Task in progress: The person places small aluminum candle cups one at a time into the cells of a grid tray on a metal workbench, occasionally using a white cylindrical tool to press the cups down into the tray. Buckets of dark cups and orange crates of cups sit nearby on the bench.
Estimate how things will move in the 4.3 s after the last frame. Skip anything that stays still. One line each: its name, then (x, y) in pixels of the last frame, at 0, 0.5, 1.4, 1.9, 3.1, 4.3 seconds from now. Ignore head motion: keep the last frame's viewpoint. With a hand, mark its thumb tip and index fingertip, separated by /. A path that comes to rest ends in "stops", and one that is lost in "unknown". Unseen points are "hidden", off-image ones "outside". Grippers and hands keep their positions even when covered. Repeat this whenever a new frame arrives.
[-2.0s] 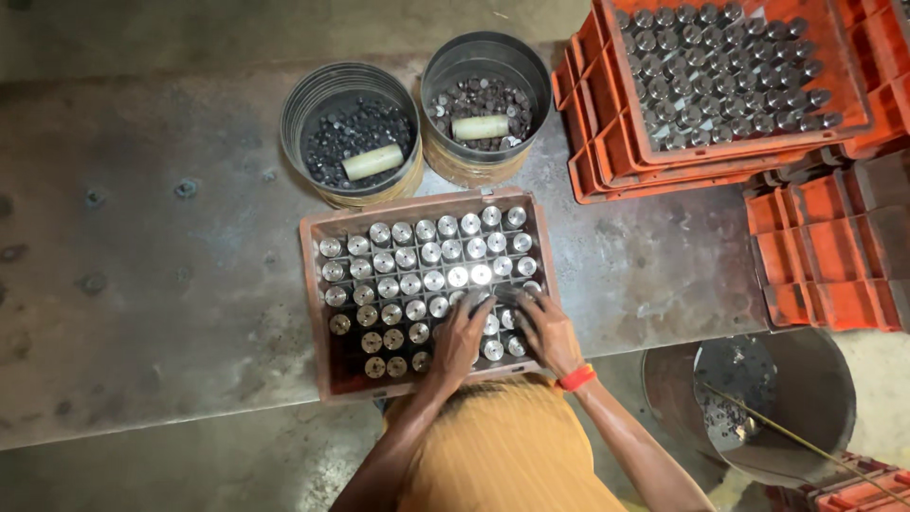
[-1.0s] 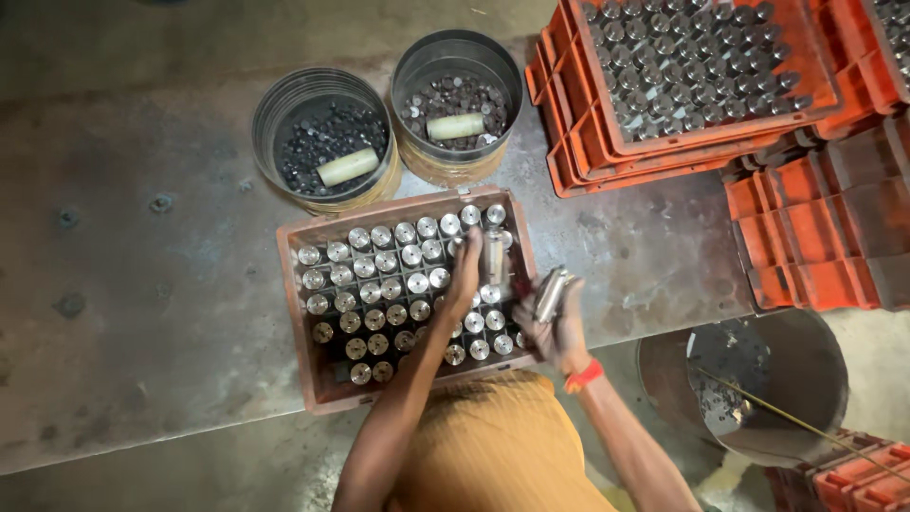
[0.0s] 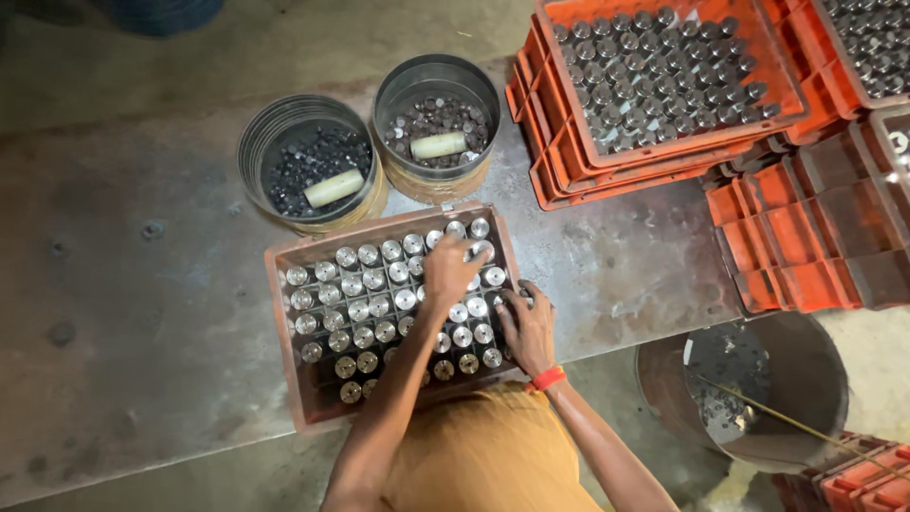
shiny metal cylinder: (523, 297) (523, 298) (492, 224) (496, 239) (480, 222) (480, 222)
left hand: (497, 248)/(485, 239) (491, 260)/(486, 236) (308, 405)/(300, 397) (323, 428)/(317, 420) (272, 291)/(272, 310) (281, 282)/(279, 300)
right hand: (498, 308)/(505, 290) (502, 302)/(506, 289) (469, 226)/(479, 207) (472, 251)/(487, 223) (460, 128)/(488, 89) (410, 106)/(403, 106)

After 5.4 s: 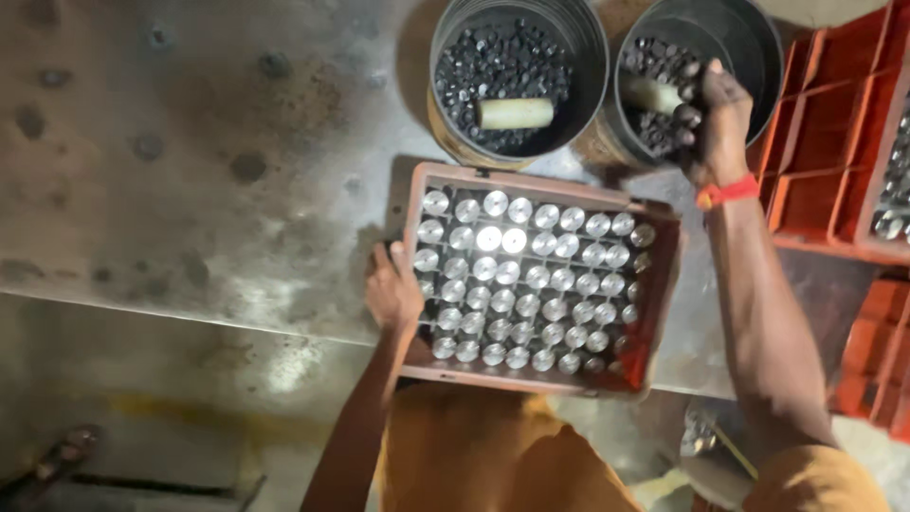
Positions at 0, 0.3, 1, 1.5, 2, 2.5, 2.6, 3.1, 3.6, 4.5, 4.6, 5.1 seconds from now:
handful of small dark cups: (688, 114) (500, 295) (431, 320) (397, 334) (383, 347) (376, 340) (379, 341) (375, 340) (404, 325) (394, 309) (398, 311) (371, 323)
left hand: (398, 242)/(389, 246) (359, 276)/(364, 263) (423, 305)/(455, 298) (375, 316)/(391, 321) (360, 327)/(381, 326) (360, 313)/(382, 314) (363, 312)/(385, 314) (359, 313)/(381, 320) (386, 303)/(403, 313) (377, 290)/(391, 271) (383, 285)/(396, 276) (354, 294)/(375, 288)
right hand: (713, 54)/(692, 68) (515, 253)/(501, 262) (400, 340)/(399, 332) (431, 289)/(429, 269) (417, 307)/(409, 296) (397, 281)/(405, 273) (400, 283)/(408, 275) (409, 262)/(409, 253) (404, 305)/(399, 287) (388, 295)/(382, 281) (391, 310)/(388, 288) (418, 197)/(428, 185)

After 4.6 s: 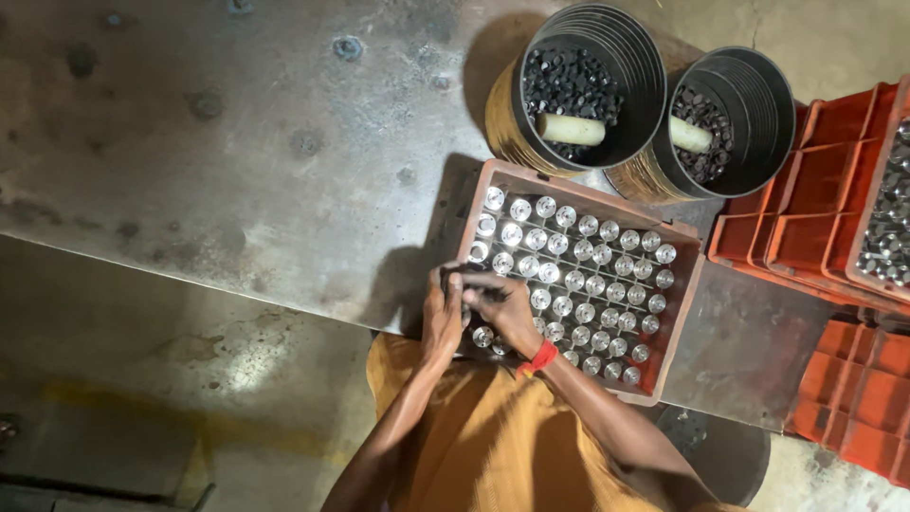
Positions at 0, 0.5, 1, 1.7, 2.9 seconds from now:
handful of small dark cups: (462, 299) (436, 308) (464, 320) (475, 374) (479, 359)
left hand: (454, 272)/(459, 266) (425, 278)/(442, 275) (472, 312)/(469, 297) (471, 338)/(482, 355) (480, 335)/(479, 324)
right hand: (462, 296)/(459, 275) (491, 195)/(500, 186) (475, 327)/(471, 310) (485, 349)/(481, 334) (491, 348)/(488, 333)

